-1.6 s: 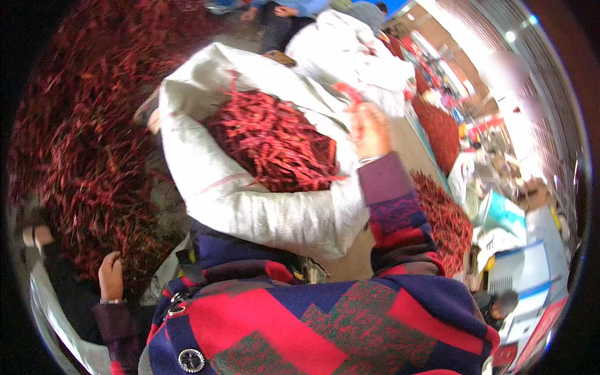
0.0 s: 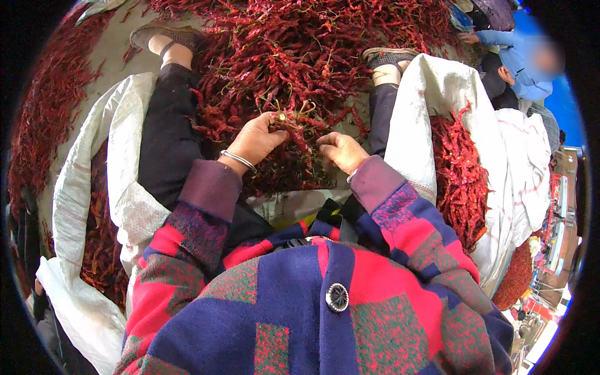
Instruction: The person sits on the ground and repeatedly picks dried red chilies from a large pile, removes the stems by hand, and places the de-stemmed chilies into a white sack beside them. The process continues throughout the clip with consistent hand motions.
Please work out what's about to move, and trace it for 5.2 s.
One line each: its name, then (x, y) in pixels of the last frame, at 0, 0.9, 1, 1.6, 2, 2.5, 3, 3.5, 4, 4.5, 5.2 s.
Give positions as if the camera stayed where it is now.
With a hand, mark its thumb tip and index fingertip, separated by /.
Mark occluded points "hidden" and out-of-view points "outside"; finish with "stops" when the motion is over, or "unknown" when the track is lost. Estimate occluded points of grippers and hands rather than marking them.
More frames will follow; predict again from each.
bunch of dried red chilies: (298, 137) (313, 121) (310, 123) (334, 129) (322, 126) (310, 141) (327, 124) (367, 338) (211, 329) hidden hidden
left hand: (285, 134)/(285, 122) (290, 154)/(293, 145) (295, 161)/(298, 153) (277, 138)/(279, 139) (301, 165)/(303, 168) (304, 175)/(285, 180) (251, 128)/(270, 142) (269, 137)/(279, 146) (274, 131)/(283, 138) (263, 126)/(272, 133) (258, 123)/(267, 130)
right hand: (319, 150)/(319, 145) (309, 131)/(304, 130) (308, 130)/(302, 130) (328, 126)/(318, 138) (313, 130)/(296, 146) (302, 147)/(298, 155) (331, 127)/(313, 148) unknown

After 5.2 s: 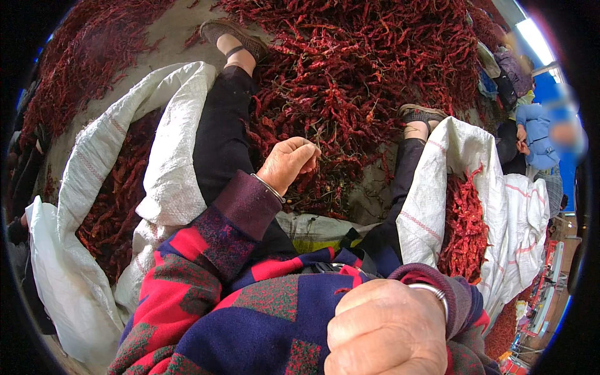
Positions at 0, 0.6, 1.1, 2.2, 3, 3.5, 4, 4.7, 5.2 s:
bunch of dried red chilies: hidden (374, 188) (352, 199) (350, 169) (365, 187) (353, 197) (355, 167) (362, 191) (370, 184)
left hand: (313, 146)/(318, 154) (315, 152)/(304, 148) (311, 153)/(312, 153) (333, 196)/(331, 199) (323, 173)/(318, 168) (337, 184)/(354, 173) (342, 195)/(342, 200) (337, 235)/(345, 238) (311, 173)/(302, 166)
right hand: outside (358, 178)/(364, 174) (349, 179)/(347, 182) (342, 178)/(343, 176) (360, 181)/(360, 181) (348, 171)/(346, 182) (345, 180)/(345, 174) (360, 178)/(361, 192) (365, 181)/(363, 181)

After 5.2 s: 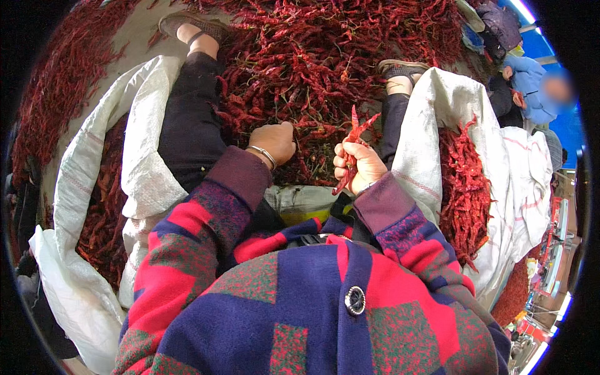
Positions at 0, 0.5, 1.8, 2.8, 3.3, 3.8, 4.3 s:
bunch of dried red chilies: (352, 145) (357, 147) (327, 123) (334, 128) (334, 131) (346, 136) (336, 140)
left hand: (291, 143)/(281, 137) (276, 138)/(269, 137) (310, 149)/(312, 146) (318, 153)/(319, 159) (311, 156)/(320, 151) (317, 156)/(326, 157) (296, 123)/(306, 126)
right hand: (346, 142)/(345, 143) (349, 138)/(353, 150) (320, 127)/(318, 124) (328, 132)/(322, 131) (329, 130)/(319, 133) (346, 133)/(338, 133) (330, 145)/(325, 141)

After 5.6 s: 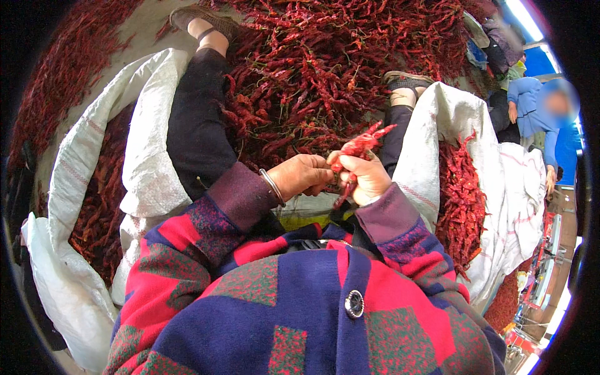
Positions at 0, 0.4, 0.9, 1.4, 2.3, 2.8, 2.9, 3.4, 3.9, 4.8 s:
bunch of dried red chilies: (354, 150) (360, 152) (357, 148) (367, 149) (350, 139) (346, 138) (346, 139) (475, 157) hidden hidden
left hand: (331, 174)/(328, 182) (333, 178)/(341, 180) (321, 186)/(328, 184) (290, 143)/(278, 141) (325, 154)/(331, 141) (324, 174)/(328, 174) (318, 173)/(327, 173) (300, 146)/(295, 144) (298, 151)/(295, 149) (311, 154)/(310, 144)
right hand: (344, 156)/(341, 152) (351, 155)/(348, 150) (350, 154)/(343, 155) (358, 144)/(362, 159) (338, 141)/(330, 138) (330, 156)/(331, 147) (331, 155)/(330, 147) (467, 162)/(466, 160) (442, 175)/(442, 160) (322, 142)/(316, 149)

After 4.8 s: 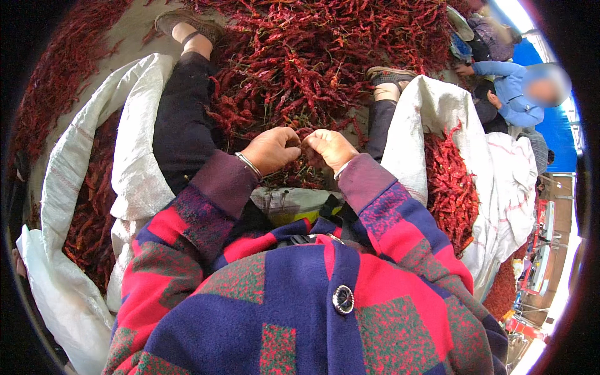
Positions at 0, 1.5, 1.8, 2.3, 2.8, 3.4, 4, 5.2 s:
bunch of dried red chilies: hidden (301, 158) (324, 152) (317, 148) (309, 144) (316, 151) (323, 159) (320, 171)
left hand: (297, 151)/(296, 142) (280, 122)/(283, 115) (285, 126)/(288, 121) (293, 125)/(296, 132) (293, 123)/(298, 128) (283, 137)/(283, 123) (288, 148)/(286, 144) (293, 154)/(295, 150)
right hand: (308, 139)/(303, 146) (296, 157)/(301, 155) (316, 140)/(313, 145) (294, 144)/(300, 152) (310, 144)/(308, 154) (311, 171)/(310, 157) (318, 149)/(314, 154) (333, 173)/(334, 169)

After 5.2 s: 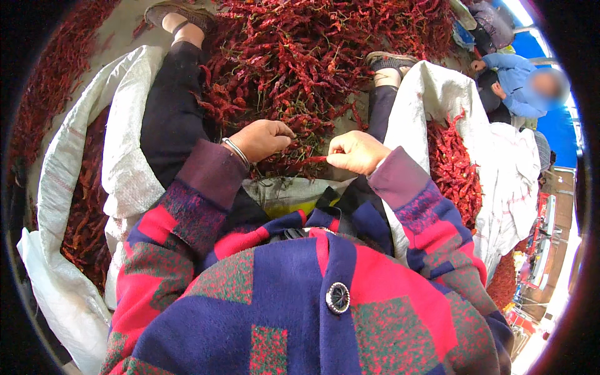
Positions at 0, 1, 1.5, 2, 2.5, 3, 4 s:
bunch of dried red chilies: (317, 159) (307, 92) (295, 92) (306, 70) (326, 70) (338, 126) (314, 107)
left hand: (288, 142)/(291, 138) (300, 137)/(303, 138) (297, 130)/(302, 128) (278, 111)/(284, 109) (260, 95)/(263, 93) (229, 77)/(239, 79) (247, 85)/(264, 89)
right hand: (331, 161)/(332, 158) (366, 89)/(355, 85) (291, 111)/(289, 108) (292, 80)/(284, 88) (310, 77)/(312, 88) (323, 119)/(318, 136) (298, 115)/(299, 120)

